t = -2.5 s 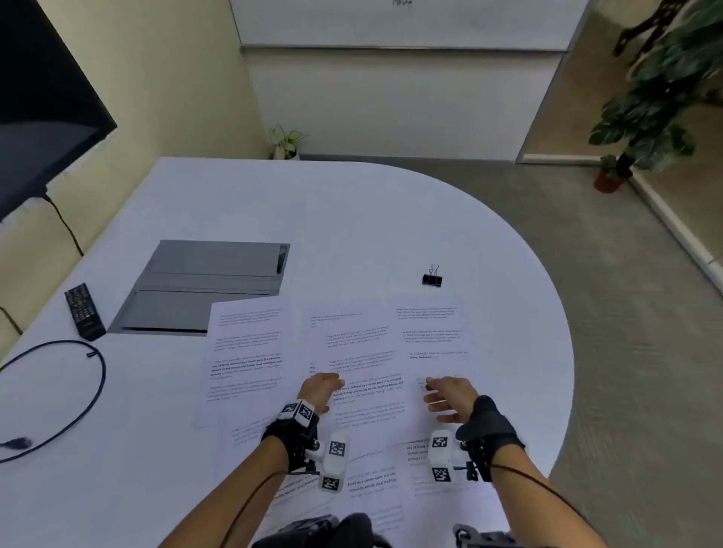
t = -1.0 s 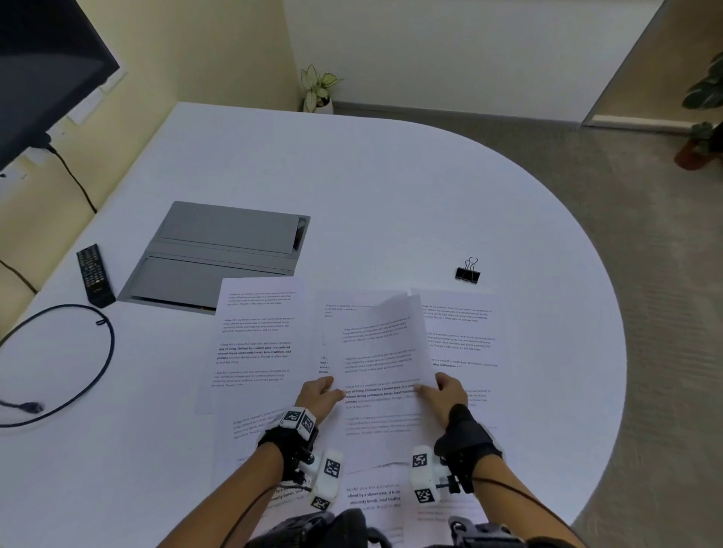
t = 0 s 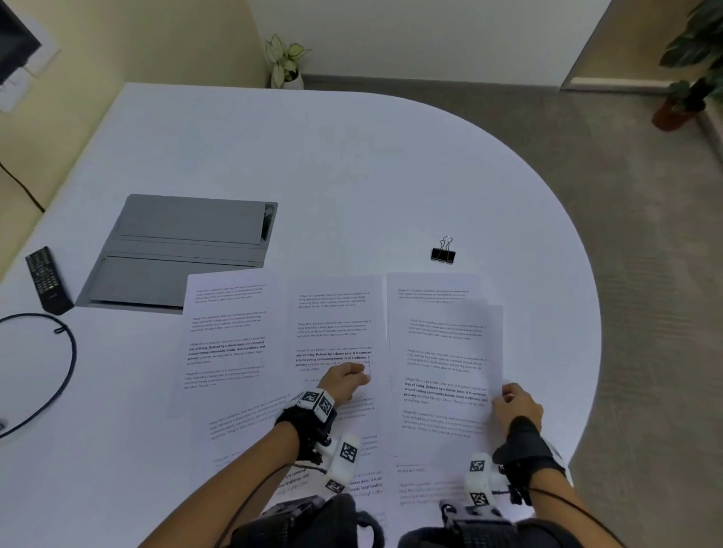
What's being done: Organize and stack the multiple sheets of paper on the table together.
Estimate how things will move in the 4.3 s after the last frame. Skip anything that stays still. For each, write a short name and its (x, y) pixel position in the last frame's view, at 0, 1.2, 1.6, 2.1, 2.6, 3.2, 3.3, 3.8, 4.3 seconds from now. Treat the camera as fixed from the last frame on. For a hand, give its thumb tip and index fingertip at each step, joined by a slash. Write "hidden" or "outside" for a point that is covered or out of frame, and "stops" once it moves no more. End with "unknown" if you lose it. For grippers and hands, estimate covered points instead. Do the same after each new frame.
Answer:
stack of printed paper sheets: (446, 382) (425, 436) (419, 426) (341, 430) (299, 443) (291, 430) (286, 440) (267, 457) (258, 454)
printed paper sheet: (249, 429) (249, 429) (249, 429) (249, 429) (202, 470) (220, 438) (233, 424) (225, 420) hidden
left hand: (367, 376)/(361, 368) (387, 434)/(384, 435) (364, 445)/(360, 441) (260, 458)/(253, 447) (199, 488)/(185, 469) (198, 499)/(173, 468) (202, 489)/(196, 459) (197, 489)/(180, 465) (221, 471)/(219, 456)
right hand: (503, 401)/(500, 394) (454, 458)/(472, 453) (451, 450)/(452, 437) (380, 448)/(380, 427) (337, 455)/(341, 433) (329, 443)/(336, 419) (324, 449)/(329, 424) (309, 453)/(321, 432) (272, 466)/(293, 444)

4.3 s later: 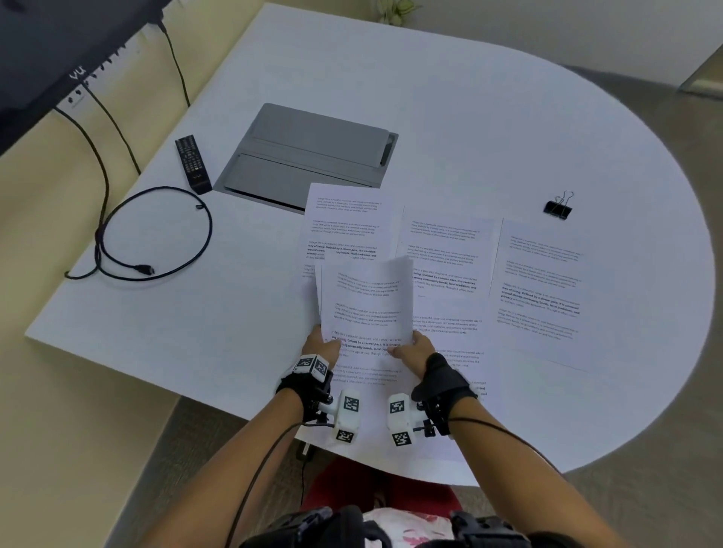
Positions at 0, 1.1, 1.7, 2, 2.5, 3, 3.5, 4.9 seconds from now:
stack of printed paper sheets: (368, 339) (418, 349) (429, 346) (468, 326) (553, 295) (555, 291) (563, 285) (454, 271)
left hand: (339, 342)/(332, 334) (391, 363)/(369, 339) (385, 351)/(383, 330) (426, 324)/(421, 309) (513, 298)/(503, 290) (518, 289)/(503, 280) (503, 279)/(489, 269) (412, 260)/(394, 257)
right hand: (382, 350)/(394, 342) (442, 345)/(475, 349) (449, 357)/(466, 353) (504, 343)/(505, 334) (583, 312)/(583, 305) (585, 301)/(603, 304) (595, 298)/(602, 281) (478, 274)/(481, 272)

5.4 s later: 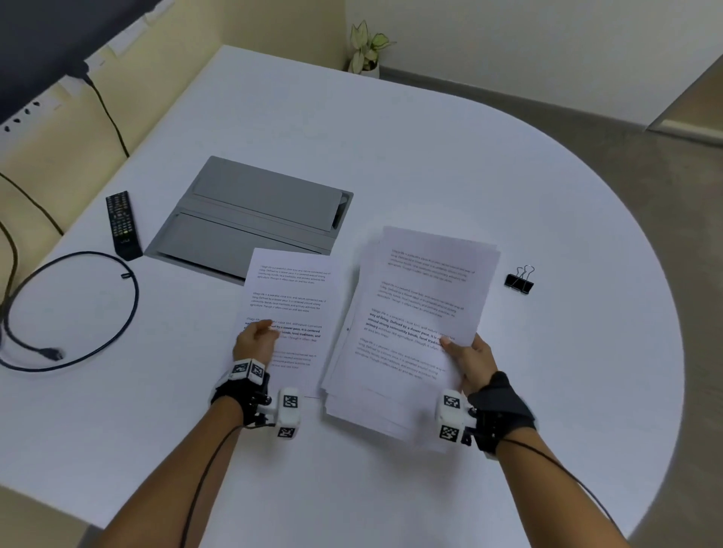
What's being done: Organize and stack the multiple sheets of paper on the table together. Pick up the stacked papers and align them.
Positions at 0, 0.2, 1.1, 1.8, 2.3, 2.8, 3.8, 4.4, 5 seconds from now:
stack of printed paper sheets: (415, 330) (381, 318) (372, 350) (404, 365) (426, 367) (409, 376) (441, 394) (460, 413) (427, 404)
left hand: (274, 332)/(270, 324) (267, 327)/(234, 321) (333, 355)/(312, 347) (342, 368)/(348, 359) (353, 374)/(346, 334) (342, 374)/(353, 361) (329, 380)/(330, 361) (348, 374)/(349, 349) (346, 384)/(350, 374)
right hand: (440, 343)/(443, 328) (407, 329)/(412, 316) (397, 358)/(412, 347) (442, 404)/(443, 375) (470, 393)/(476, 364) (454, 396)/(455, 370) (514, 442)/(508, 404) (550, 470)/(529, 420) (497, 437)/(490, 429)

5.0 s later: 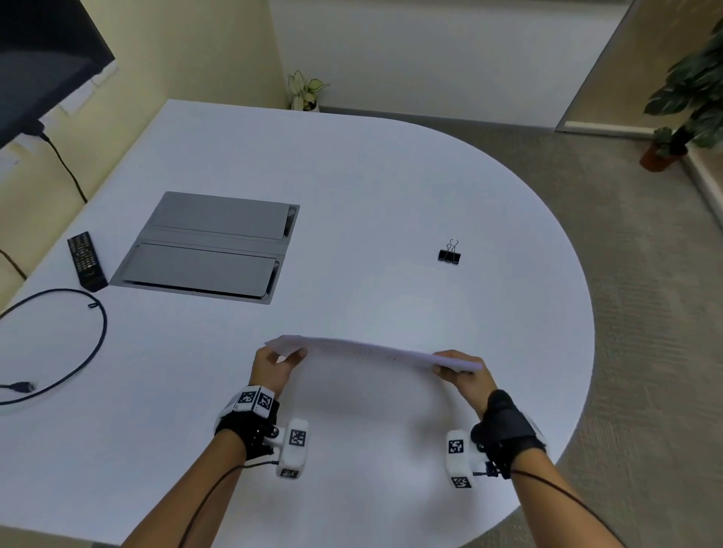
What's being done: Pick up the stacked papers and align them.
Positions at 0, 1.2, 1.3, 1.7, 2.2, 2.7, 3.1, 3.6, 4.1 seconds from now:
stack of printed paper sheets: (375, 355) (364, 335) (359, 335) (378, 363) (383, 395) (388, 314) (387, 340) (387, 340) (344, 310)
left hand: (303, 349)/(306, 342) (296, 332)/(301, 323) (297, 332)/(303, 321) (315, 372)/(320, 368) (332, 368)/(339, 375) (333, 330)/(334, 306) (336, 344)/(343, 326) (329, 337)/(341, 333) (300, 338)/(304, 327)
right hand: (439, 373)/(430, 365) (464, 339)/(459, 328) (460, 339)/(457, 330) (417, 342)/(415, 326) (417, 388)/(413, 369) (426, 332)/(423, 316) (420, 356)/(420, 340) (423, 348)/(420, 338) (416, 361)/(420, 347)

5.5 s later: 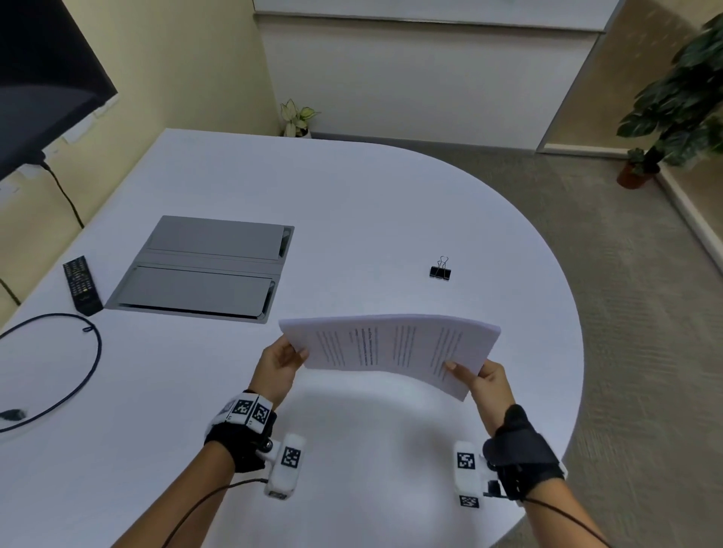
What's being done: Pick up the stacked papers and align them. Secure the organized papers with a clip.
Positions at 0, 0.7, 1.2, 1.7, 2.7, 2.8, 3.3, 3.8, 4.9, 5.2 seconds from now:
stack of printed paper sheets: (390, 348) (392, 365) (388, 381) (384, 352) (406, 382) (406, 378) (396, 374) (387, 375) stops
black binder clip: (439, 272) (439, 272) (439, 272) (439, 272) (439, 272) (439, 272) (439, 272) (439, 272) (397, 294) (383, 294)
left hand: (305, 354)/(310, 339) (308, 363)/(316, 356) (310, 372)/(313, 368) (322, 392)/(327, 383) (353, 339)/(355, 336) (353, 339)/(356, 336) (346, 344)/(346, 342) (346, 338)/(345, 338) (353, 322)/(353, 322) (355, 323)/(352, 319)
right hand: (448, 365)/(445, 354) (447, 381)/(446, 371) (457, 374)/(454, 363) (424, 374)/(419, 366) (440, 376)/(428, 368) (440, 373)/(428, 365) (426, 364)/(419, 359) (450, 275)/(451, 269) (402, 295)/(404, 280) (390, 299)/(388, 286)

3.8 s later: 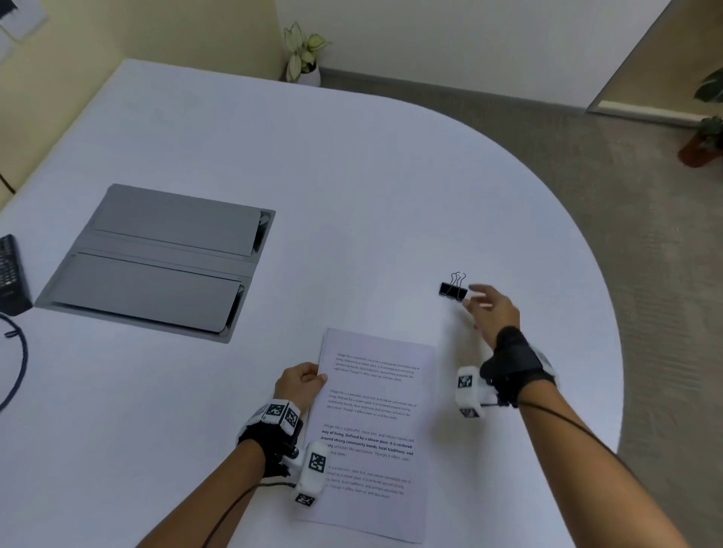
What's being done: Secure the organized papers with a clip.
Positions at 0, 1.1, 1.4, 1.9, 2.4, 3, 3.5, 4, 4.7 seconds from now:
stack of printed paper sheets: (371, 429) (369, 429) (368, 432) (379, 438) (379, 443) (382, 446) (376, 428) (378, 418) (392, 323)
black binder clip: (453, 290) (393, 334) (373, 338) (375, 335) (367, 348) (364, 351) (336, 338) (328, 324) (364, 243)
left hand: (324, 376)/(324, 373) (333, 361)/(334, 358) (335, 362)/(334, 351) (344, 363)/(350, 357) (349, 366)/(356, 363) (348, 368)/(357, 366) (327, 363)/(334, 354) (324, 361)/(328, 355) (339, 341)/(339, 328)
right hand: (466, 306)/(468, 295) (398, 339)/(404, 310) (380, 347)/(382, 323) (389, 327)/(386, 319) (376, 340)/(379, 330) (371, 357)/(369, 326) (433, 385)/(463, 358) (427, 414)/(422, 399) (433, 326)/(431, 318)

